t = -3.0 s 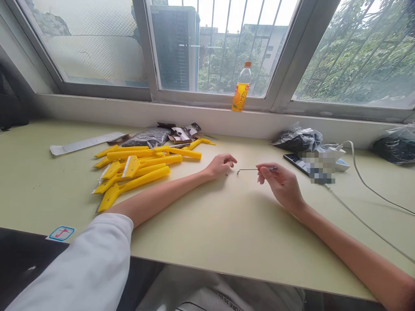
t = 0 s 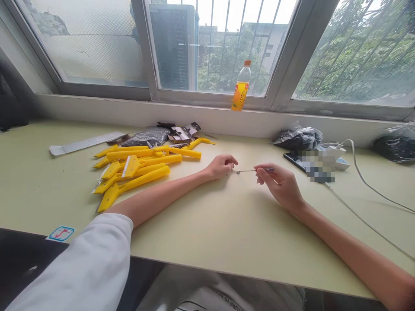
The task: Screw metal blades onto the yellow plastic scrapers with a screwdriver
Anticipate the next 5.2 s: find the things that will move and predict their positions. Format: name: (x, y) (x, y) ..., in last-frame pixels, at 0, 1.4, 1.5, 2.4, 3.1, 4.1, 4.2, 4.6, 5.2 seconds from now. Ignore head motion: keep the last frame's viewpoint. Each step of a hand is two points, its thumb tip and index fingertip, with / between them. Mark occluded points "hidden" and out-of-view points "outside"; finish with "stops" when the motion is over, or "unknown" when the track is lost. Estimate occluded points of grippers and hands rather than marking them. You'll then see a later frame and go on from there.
small screwdriver: (256, 170) (257, 170) (257, 169) (259, 170) (257, 172) (261, 169) (262, 168) (262, 168) (265, 165)
right hand: (259, 171)/(256, 170) (260, 171)/(257, 170) (261, 171)/(257, 169) (262, 171)/(258, 170) (259, 173)/(255, 173) (267, 163)/(265, 167) (268, 162)/(265, 166) (268, 162)/(266, 166) (273, 159)/(271, 163)

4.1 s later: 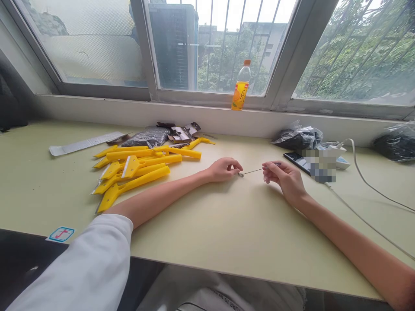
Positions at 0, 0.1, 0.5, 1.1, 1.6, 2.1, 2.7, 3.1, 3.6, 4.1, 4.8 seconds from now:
small metal screw: (226, 175) (226, 175) (226, 175) (226, 175) (226, 175) (227, 174) (226, 167) (222, 164) hidden hidden (240, 172)
left hand: (239, 170)/(243, 172) (238, 170)/(243, 172) (237, 169)/(242, 171) (236, 169)/(242, 170) (235, 168)/(238, 166) (229, 175)/(230, 173) (229, 168)/(228, 168) (226, 165)/(228, 169) (220, 164)/(222, 170) (230, 162)/(230, 162) (244, 172)/(246, 171)
right hand: (267, 163)/(265, 167) (268, 162)/(266, 166) (269, 161)/(267, 166) (274, 159)/(271, 163) (277, 158)/(275, 163) (275, 159)/(273, 163) (274, 160)/(271, 164) (274, 159)/(271, 164) (274, 160)/(271, 164) (273, 160)/(270, 165) (270, 161)/(267, 166)

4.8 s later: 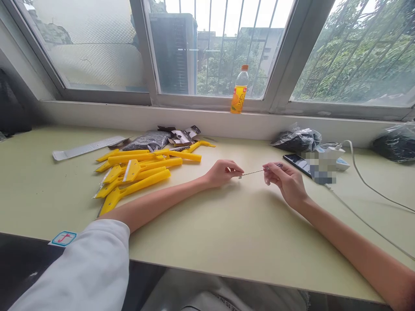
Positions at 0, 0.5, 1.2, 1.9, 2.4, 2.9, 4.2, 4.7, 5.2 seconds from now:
small screwdriver: (261, 170) (262, 170) (261, 170) (262, 170) (262, 169) (261, 170) (252, 172) (250, 171) (249, 170)
small metal screw: (241, 177) (240, 176) (241, 177) (241, 176) (241, 175) (240, 177) (230, 173) stops
small metal screw: (239, 175) (239, 175) (239, 175) (240, 175) (233, 179) (225, 183) stops
left hand: (244, 175)/(245, 174) (242, 175)/(243, 172) (242, 176)/(244, 173) (242, 177)/(243, 173) (240, 170)/(242, 170) (233, 166)/(237, 167) (225, 164)/(230, 161) stops
right hand: (269, 164)/(266, 168) (269, 164)/(266, 168) (269, 164)/(266, 168) (270, 164)/(267, 168) (270, 163)/(267, 168) (269, 165)/(265, 169) (262, 170)/(256, 171) (258, 170)/(253, 170) (257, 171)/(252, 170)

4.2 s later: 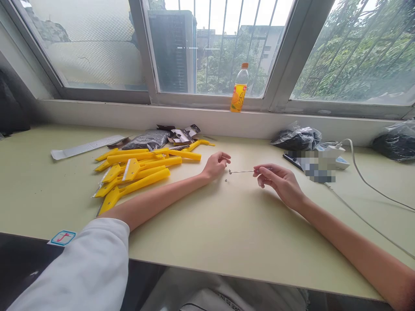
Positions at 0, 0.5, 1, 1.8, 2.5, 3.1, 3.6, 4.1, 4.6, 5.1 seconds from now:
right hand: (262, 168)/(256, 170) (258, 169)/(253, 169) (257, 170)/(252, 169) (254, 173)/(249, 171) (252, 177)/(248, 176) stops

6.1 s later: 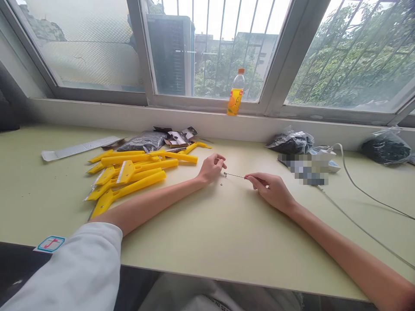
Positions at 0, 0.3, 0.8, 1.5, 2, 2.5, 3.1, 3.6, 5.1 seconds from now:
left hand: (224, 160)/(226, 162) (222, 161)/(225, 162) (222, 161)/(225, 162) (222, 161)/(225, 162) (222, 161)/(225, 162) (222, 161)/(225, 162) (226, 155)/(230, 164) (233, 162)/(234, 168) (241, 183)/(242, 173)

